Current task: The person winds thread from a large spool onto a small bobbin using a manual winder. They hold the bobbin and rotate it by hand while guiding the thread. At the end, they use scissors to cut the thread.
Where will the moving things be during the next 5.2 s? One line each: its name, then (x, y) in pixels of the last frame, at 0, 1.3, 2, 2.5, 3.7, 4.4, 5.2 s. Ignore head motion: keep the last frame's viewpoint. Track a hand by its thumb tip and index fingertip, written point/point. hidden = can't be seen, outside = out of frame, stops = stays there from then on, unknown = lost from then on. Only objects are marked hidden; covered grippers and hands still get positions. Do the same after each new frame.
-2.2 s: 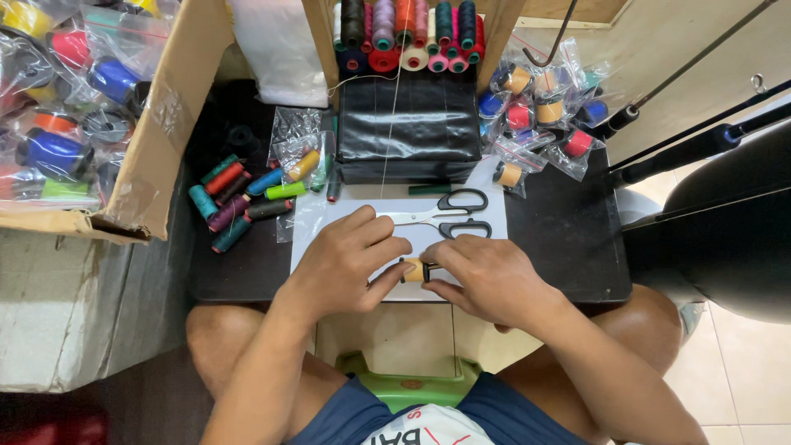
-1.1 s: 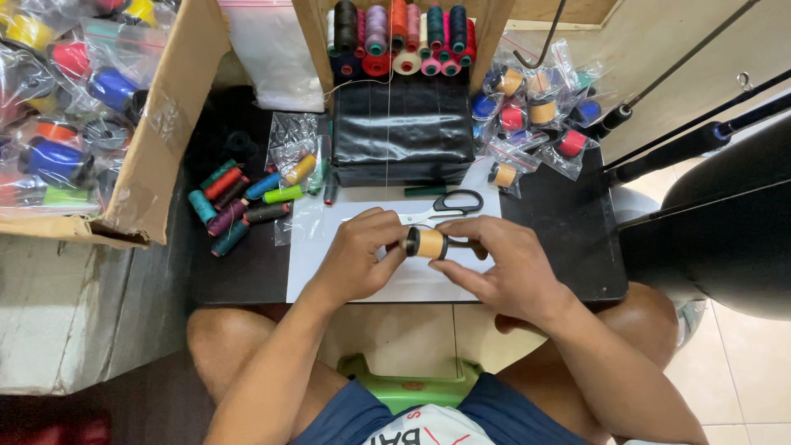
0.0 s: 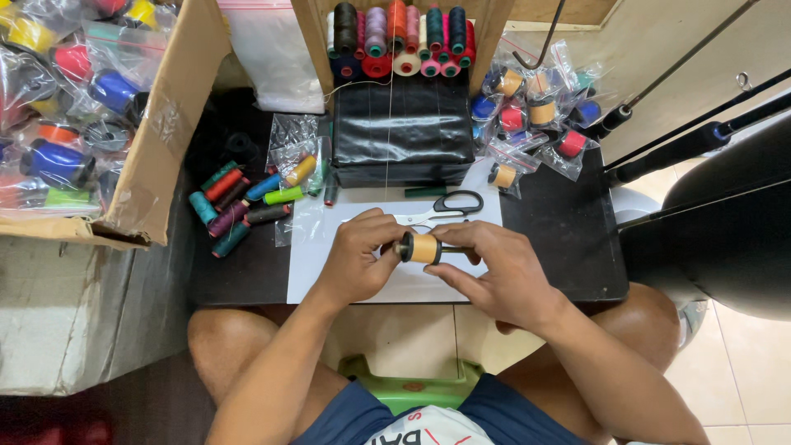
black bobbin of golden thread on a metal winder rod: (421, 248) (409, 284) (421, 253) (420, 245) (413, 258) (419, 248) (414, 261)
left hand: (411, 237)/(418, 246) (416, 242)/(419, 247) (412, 239)/(417, 241) (425, 253)/(424, 260) (415, 235)/(418, 242) (421, 251)/(423, 257) (419, 243)/(423, 248)
right hand: (429, 268)/(438, 238) (424, 291)/(424, 268) (426, 271)/(431, 240) (435, 255)/(440, 231) (426, 272)/(420, 241) (430, 258)/(428, 237) (425, 266)/(426, 239)

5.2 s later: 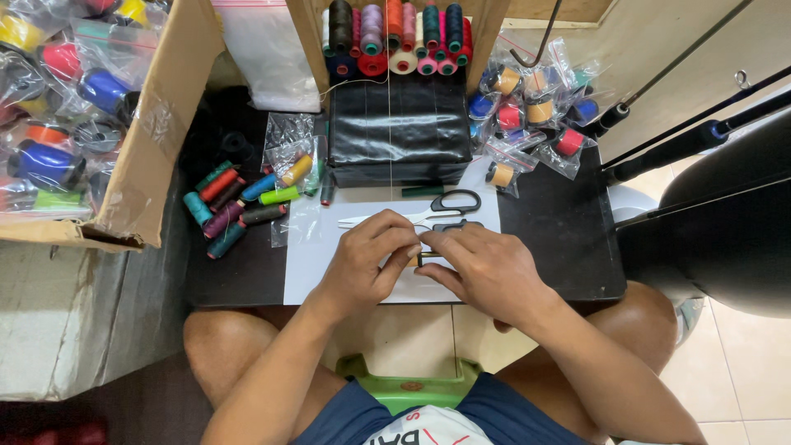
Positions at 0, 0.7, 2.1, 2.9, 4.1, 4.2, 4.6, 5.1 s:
black bobbin of golden thread on a metal winder rod: (412, 261) (421, 246) (423, 232) (433, 228) (434, 225) (425, 241) (413, 274) (436, 220)
left hand: (417, 242)/(421, 248) (419, 242)/(419, 248) (423, 256)/(427, 257) (427, 251)/(429, 255) (426, 258)/(427, 262) (421, 252)/(424, 258) (416, 242)/(418, 247) (429, 257)/(430, 262)
right hand: (423, 265)/(424, 239) (430, 265)/(435, 226) (442, 248)/(441, 223) (444, 245)/(449, 211) (451, 240)/(452, 214) (442, 252)/(441, 227) (428, 282)/(427, 254) (451, 237)/(455, 207)

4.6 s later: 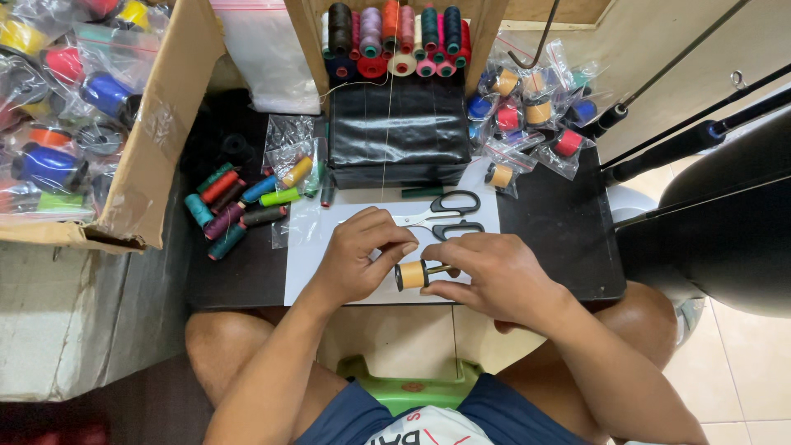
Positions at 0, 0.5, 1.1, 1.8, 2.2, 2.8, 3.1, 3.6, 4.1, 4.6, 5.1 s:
black bobbin of golden thread on a metal winder rod: (412, 274) (435, 221) (414, 279) (418, 257) (418, 262) (416, 259) (412, 278) (434, 220) (411, 288) (433, 225) (413, 286)
left hand: (415, 243)/(416, 247) (428, 258)/(429, 262) (419, 244)/(420, 249) (420, 253)/(421, 257) (418, 245)/(421, 247) (413, 244)/(418, 249) (414, 238)/(417, 242) (424, 254)/(428, 260) (416, 240)/(418, 246) (426, 260)/(428, 263) (416, 242)/(417, 248)
right hand: (427, 283)/(426, 254) (449, 238)/(453, 208) (428, 286)/(423, 256) (432, 266)/(435, 246) (433, 273)/(431, 243) (430, 266)/(430, 244) (427, 286)/(424, 258) (447, 238)/(451, 209) (425, 294)/(425, 269) (448, 241)/(449, 212) (425, 294)/(422, 265)

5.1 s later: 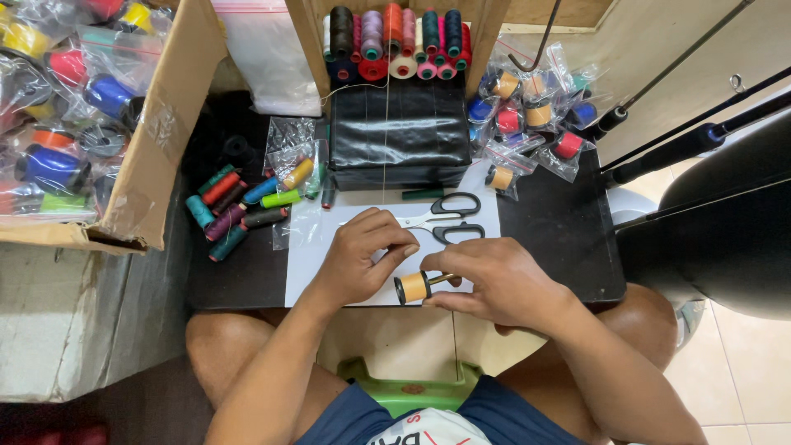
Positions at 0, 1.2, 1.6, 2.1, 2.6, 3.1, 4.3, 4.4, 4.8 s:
black bobbin of golden thread on a metal winder rod: (413, 288) (428, 246) (425, 242) (417, 272) (422, 247) (416, 271) (432, 230) (426, 241) (415, 279)
right hand: (425, 296)/(422, 267) (437, 264)/(440, 227) (440, 254)/(438, 230) (430, 286)/(426, 251) (439, 258)/(436, 232) (429, 285)/(427, 254) (445, 244)/(449, 218) (442, 253)/(441, 229) (427, 285)/(426, 260)

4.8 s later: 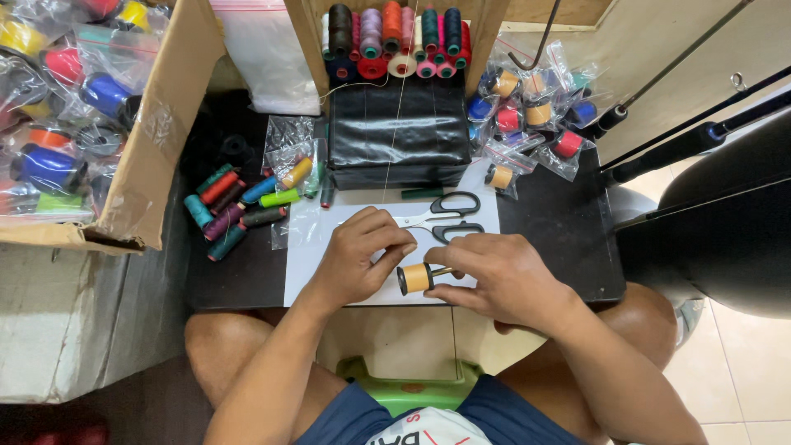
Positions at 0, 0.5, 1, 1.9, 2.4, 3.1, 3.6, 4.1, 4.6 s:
black bobbin of golden thread on a metal winder rod: (415, 278) (427, 238) (418, 268) (414, 278) (430, 230) (421, 261) (425, 238) (419, 270) (428, 236)
left hand: (412, 241)/(414, 248) (417, 251)/(420, 261) (413, 242)/(414, 247) (409, 245)/(413, 250) (421, 257)/(421, 262) (414, 246)/(417, 251) (417, 253)/(419, 259) (406, 239)/(409, 247) (415, 256)/(418, 264)
right hand: (427, 285)/(426, 259) (442, 252)/(441, 228) (432, 277)/(431, 252) (428, 287)/(429, 260) (441, 245)/(445, 220) (434, 273)/(433, 244) (438, 251)/(440, 226) (432, 281)/(429, 253) (441, 251)/(442, 226)

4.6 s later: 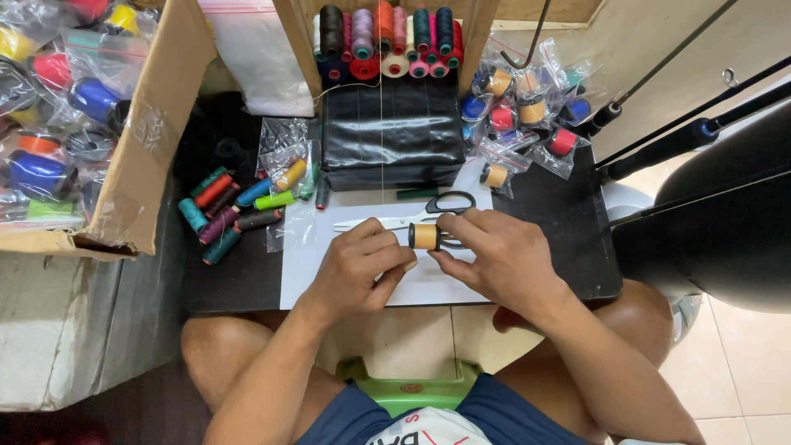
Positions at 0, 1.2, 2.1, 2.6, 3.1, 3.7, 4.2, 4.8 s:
black bobbin of golden thread on a metal winder rod: (424, 236) (418, 250) (423, 237) (415, 267) (411, 262) (425, 231) (414, 269) (417, 248)
left hand: (411, 257)/(415, 264) (406, 254)/(410, 263) (407, 253)/(408, 262) (403, 241)/(408, 246) (404, 248)/(406, 256) (411, 253)/(414, 259) (400, 239)/(405, 244) (402, 250)/(405, 258)
right hand: (437, 251)/(438, 225) (429, 259)/(429, 240) (435, 250)/(436, 227) (427, 280)/(425, 251) (422, 272)/(428, 251) (434, 245)/(441, 221) (427, 278)/(425, 253) (429, 259)/(428, 238)

